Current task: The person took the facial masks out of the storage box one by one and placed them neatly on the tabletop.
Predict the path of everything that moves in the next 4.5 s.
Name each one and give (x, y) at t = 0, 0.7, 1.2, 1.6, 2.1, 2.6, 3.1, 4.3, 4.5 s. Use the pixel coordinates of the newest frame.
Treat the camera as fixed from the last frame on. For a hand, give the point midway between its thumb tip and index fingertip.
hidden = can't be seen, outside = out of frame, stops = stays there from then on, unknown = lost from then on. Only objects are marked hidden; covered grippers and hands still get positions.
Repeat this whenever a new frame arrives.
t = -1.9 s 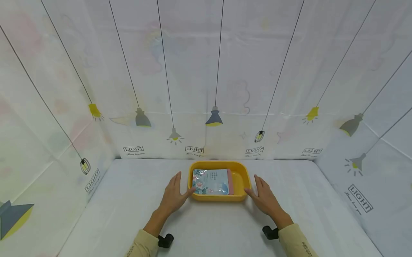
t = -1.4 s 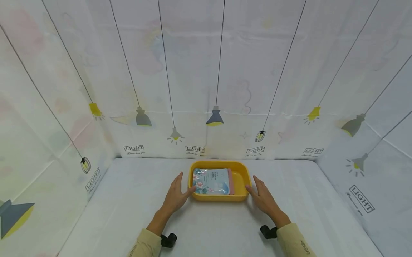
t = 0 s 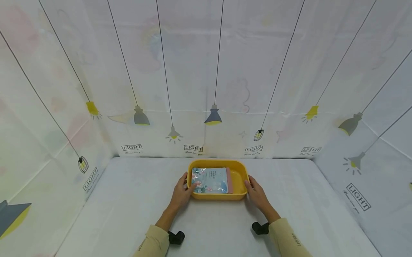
yellow plastic storage box: (218, 180) (218, 180) (214, 180) (207, 182) (195, 183) (186, 183) (176, 184) stops
blue floral facial mask packet: (209, 181) (209, 180) (206, 181) (198, 182) (187, 183) (178, 184) (169, 185) stops
pink and silver facial mask packet: (230, 181) (230, 181) (227, 181) (219, 182) (209, 183) (200, 182) (193, 183) (192, 187) (192, 187)
left hand: (197, 176) (195, 175) (191, 176) (182, 178) (171, 178) (162, 179) (151, 180) stops
right hand: (251, 177) (251, 177) (246, 178) (238, 179) (228, 179) (219, 181) (210, 182) unknown

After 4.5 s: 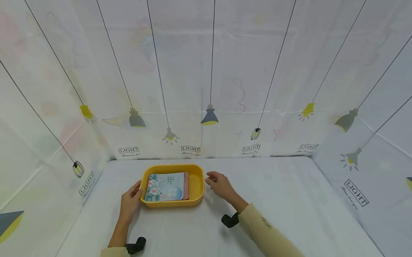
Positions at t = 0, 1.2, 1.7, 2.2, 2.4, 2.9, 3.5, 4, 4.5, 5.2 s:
blue floral facial mask packet: (165, 186) (165, 187) (165, 187) (165, 186) (164, 186) (165, 185) (170, 182) (180, 178) (203, 172) (226, 168)
right hand: (211, 176) (189, 179) (187, 182) (185, 182) (185, 182) (185, 182) (190, 177) (202, 173) (223, 169) (246, 167)

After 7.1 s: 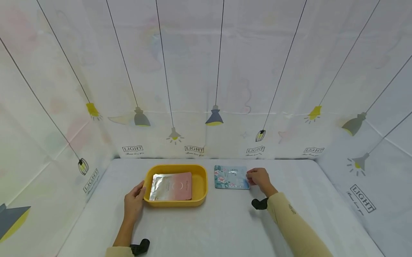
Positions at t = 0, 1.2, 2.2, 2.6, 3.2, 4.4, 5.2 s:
pink and silver facial mask packet: (171, 186) (171, 186) (173, 186) (172, 186) (173, 185) (171, 185) (181, 180)
right hand: (251, 174) (211, 167) (194, 181) (193, 182) (191, 183) (191, 181) (199, 175)

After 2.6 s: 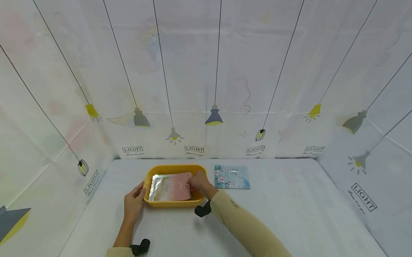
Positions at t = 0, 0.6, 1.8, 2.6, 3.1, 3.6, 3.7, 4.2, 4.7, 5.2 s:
pink and silver facial mask packet: (171, 186) (170, 186) (170, 185) (178, 180) (191, 173) (208, 168) (211, 167) (230, 164) (248, 166) (262, 168)
right hand: (193, 182) (191, 184) (191, 181) (199, 175) (212, 168) (229, 164) (233, 163) (252, 161) (268, 163) (283, 166)

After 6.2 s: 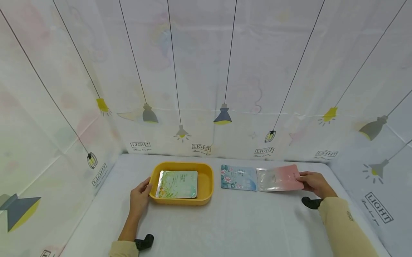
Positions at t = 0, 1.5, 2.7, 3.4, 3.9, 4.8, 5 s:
right hand: (300, 176) (298, 177) (269, 168) (248, 163) (230, 163) (208, 170) (206, 172)

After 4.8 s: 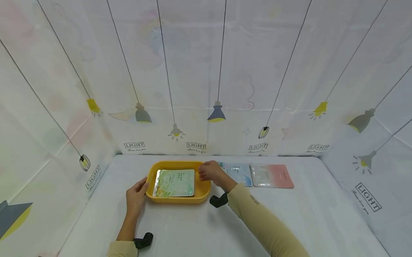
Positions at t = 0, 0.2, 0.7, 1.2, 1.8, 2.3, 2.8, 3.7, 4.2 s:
right hand: (204, 168) (201, 170) (196, 177) (196, 181) (195, 177) (194, 178) (190, 178) (193, 172) (196, 168)

